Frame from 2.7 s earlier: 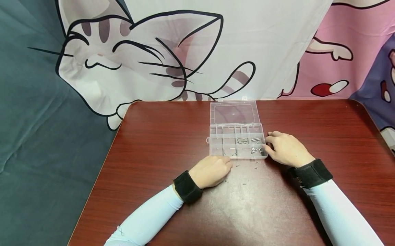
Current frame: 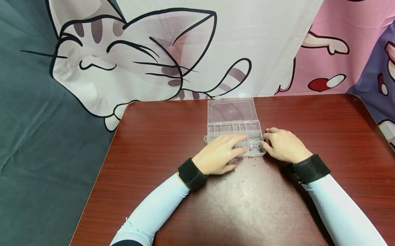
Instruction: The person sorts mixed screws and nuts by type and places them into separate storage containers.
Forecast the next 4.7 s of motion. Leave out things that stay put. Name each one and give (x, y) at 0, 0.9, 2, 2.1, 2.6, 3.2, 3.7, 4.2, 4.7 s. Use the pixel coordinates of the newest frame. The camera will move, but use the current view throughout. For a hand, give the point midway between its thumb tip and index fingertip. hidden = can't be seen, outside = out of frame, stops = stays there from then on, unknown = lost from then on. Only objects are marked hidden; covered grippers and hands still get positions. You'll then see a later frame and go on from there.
left hand: (236, 158) (234, 164) (235, 164) (235, 162) (226, 143) (225, 138) (236, 141) (245, 155) (252, 159)

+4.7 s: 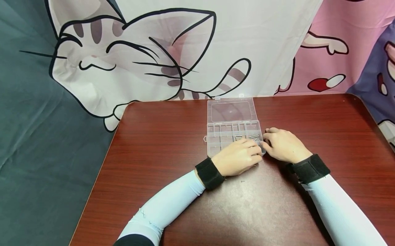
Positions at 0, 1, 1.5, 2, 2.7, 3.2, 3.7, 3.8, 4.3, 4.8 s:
left hand: (252, 159) (255, 163) (254, 163) (244, 156) (226, 142) (229, 143) (229, 145) (225, 146) (206, 157) (199, 168)

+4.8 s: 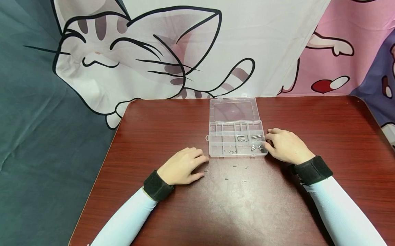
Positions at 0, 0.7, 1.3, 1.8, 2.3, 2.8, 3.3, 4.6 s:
left hand: (201, 167) (200, 170) (201, 165) (207, 149) (219, 137) (223, 131) (234, 131) (210, 172)

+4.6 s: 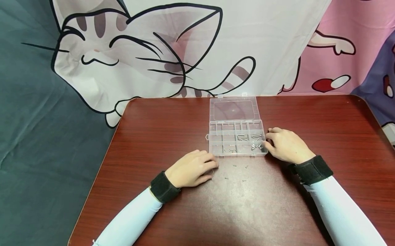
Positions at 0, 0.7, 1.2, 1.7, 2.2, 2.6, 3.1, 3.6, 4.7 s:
left hand: (210, 171) (208, 174) (206, 173) (208, 172) (208, 171) (211, 153) (221, 135) (224, 127) (231, 142)

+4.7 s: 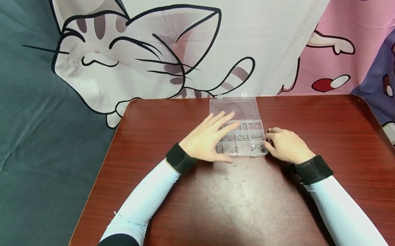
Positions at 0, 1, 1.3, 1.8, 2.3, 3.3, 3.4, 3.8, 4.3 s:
left hand: (231, 142) (223, 180) (222, 179) (222, 178) (220, 179) (224, 135) (224, 131) (235, 127) (236, 142)

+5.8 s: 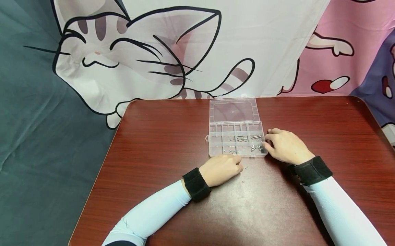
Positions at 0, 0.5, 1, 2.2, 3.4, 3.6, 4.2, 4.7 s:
left hand: (232, 170) (232, 166) (226, 141) (235, 128) (245, 182) (243, 188) (240, 187) (238, 185)

